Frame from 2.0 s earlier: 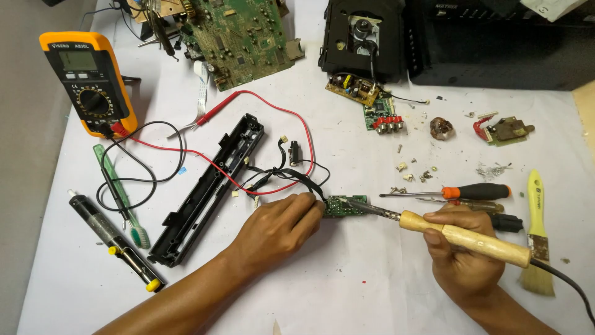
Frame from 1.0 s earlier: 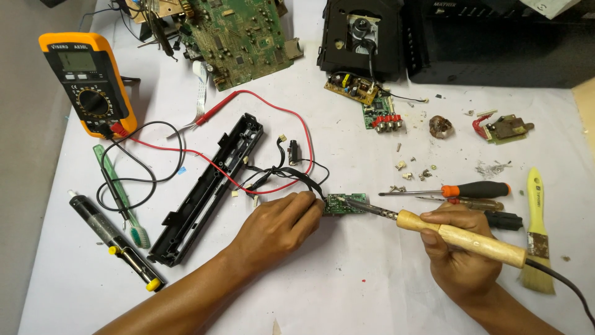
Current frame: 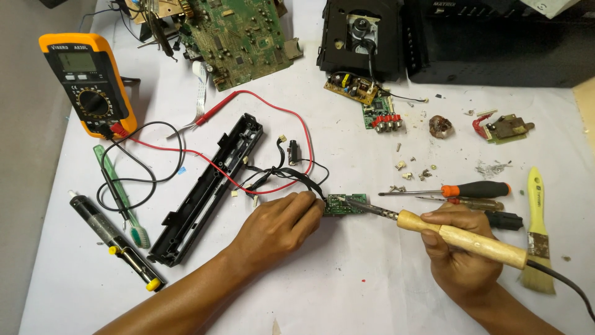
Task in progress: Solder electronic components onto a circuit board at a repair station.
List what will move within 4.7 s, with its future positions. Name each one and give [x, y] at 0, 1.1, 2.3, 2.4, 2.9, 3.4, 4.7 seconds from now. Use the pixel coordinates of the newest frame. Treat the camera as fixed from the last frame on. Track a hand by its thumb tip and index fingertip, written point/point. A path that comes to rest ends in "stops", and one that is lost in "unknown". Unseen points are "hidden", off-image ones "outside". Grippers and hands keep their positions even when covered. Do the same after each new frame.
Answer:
wooden-handled soldering iron: [437, 231] [435, 232] [436, 233] [436, 233] [440, 231] [438, 231] [463, 227]
right hand: [429, 233]/[436, 217] [428, 234]/[434, 218] [428, 235]/[435, 220] [427, 234]/[435, 219] [433, 234]/[440, 218] [432, 234]/[440, 218] [465, 229]/[461, 215]

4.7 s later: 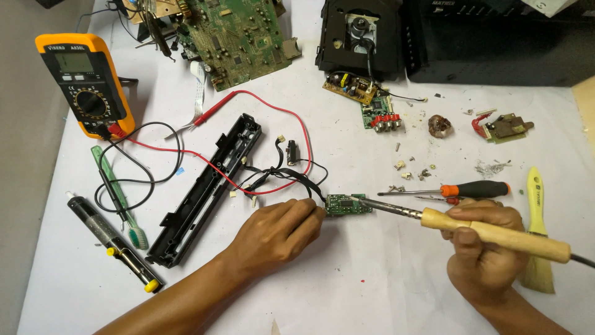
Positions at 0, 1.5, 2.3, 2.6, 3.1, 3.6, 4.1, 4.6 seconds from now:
wooden-handled soldering iron: [462, 227] [479, 191] [480, 195] [481, 206] [475, 216] [459, 221] [455, 220] [451, 219]
blue spool of solder wire: hidden [323, 271] [322, 259] [301, 241] [298, 230] hidden hidden hidden
left hand: [314, 212]/[315, 216] [356, 276]/[356, 271] [346, 274]/[349, 271] [328, 242]/[340, 233] [315, 222]/[325, 217] [318, 217]/[325, 221] stops
right hand: [465, 229]/[460, 215] [501, 183]/[481, 189] [503, 187]/[481, 190] [498, 201]/[484, 201] [485, 212]/[474, 210] [465, 211]/[463, 214] [459, 209]/[462, 217] [458, 209]/[459, 213]

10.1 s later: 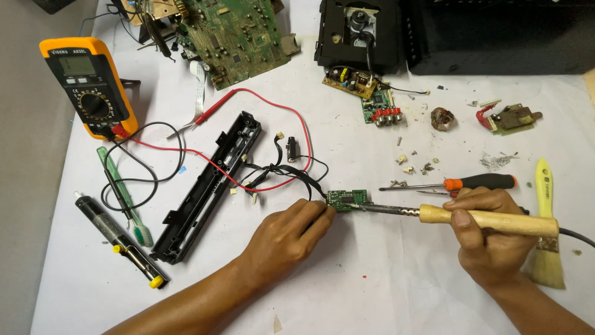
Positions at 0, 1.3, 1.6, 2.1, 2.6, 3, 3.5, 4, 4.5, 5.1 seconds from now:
wooden-handled soldering iron: [453, 217] [463, 215] [466, 214] [460, 215] stops
right hand: [459, 208]/[457, 210] [472, 207]/[464, 209] [475, 204]/[470, 206] [468, 207]/[464, 209] stops

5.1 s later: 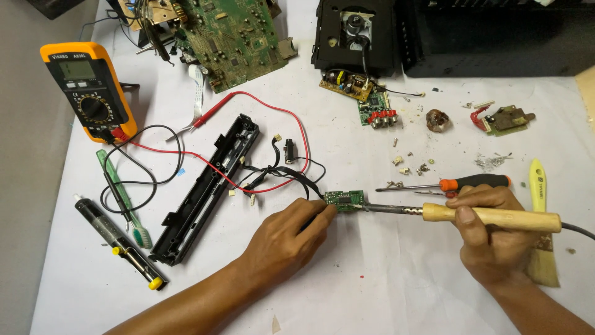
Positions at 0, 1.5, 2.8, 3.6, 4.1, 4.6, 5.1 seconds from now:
wooden-handled soldering iron: [456, 215] [453, 215] [469, 213] [444, 213] [436, 214] stops
left hand: [312, 217]/[332, 210] [316, 217]/[334, 204] [316, 213]/[328, 204] [303, 214]/[316, 203] stops
right hand: [464, 207]/[460, 206] [462, 207]/[459, 206] [479, 203]/[473, 205] [455, 207]/[448, 204] [445, 208]/[441, 205] stops

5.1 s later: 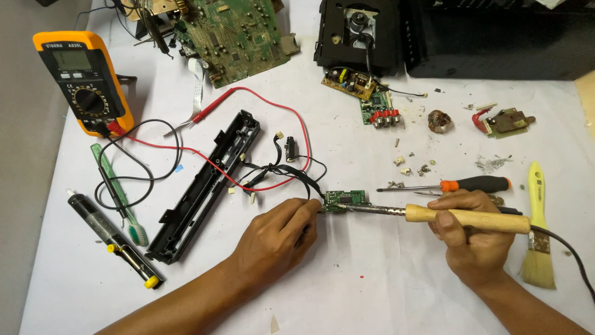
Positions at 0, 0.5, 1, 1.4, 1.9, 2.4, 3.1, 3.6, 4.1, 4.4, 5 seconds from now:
wooden-handled soldering iron: [433, 216] [434, 216] [434, 216] [437, 216] [446, 214] stops
right hand: [444, 212]/[440, 208] [444, 213]/[440, 208] [444, 211]/[440, 208] [448, 212]/[442, 207] [457, 206]/[451, 206] [457, 208]/[450, 206] [450, 211]/[446, 209] stops

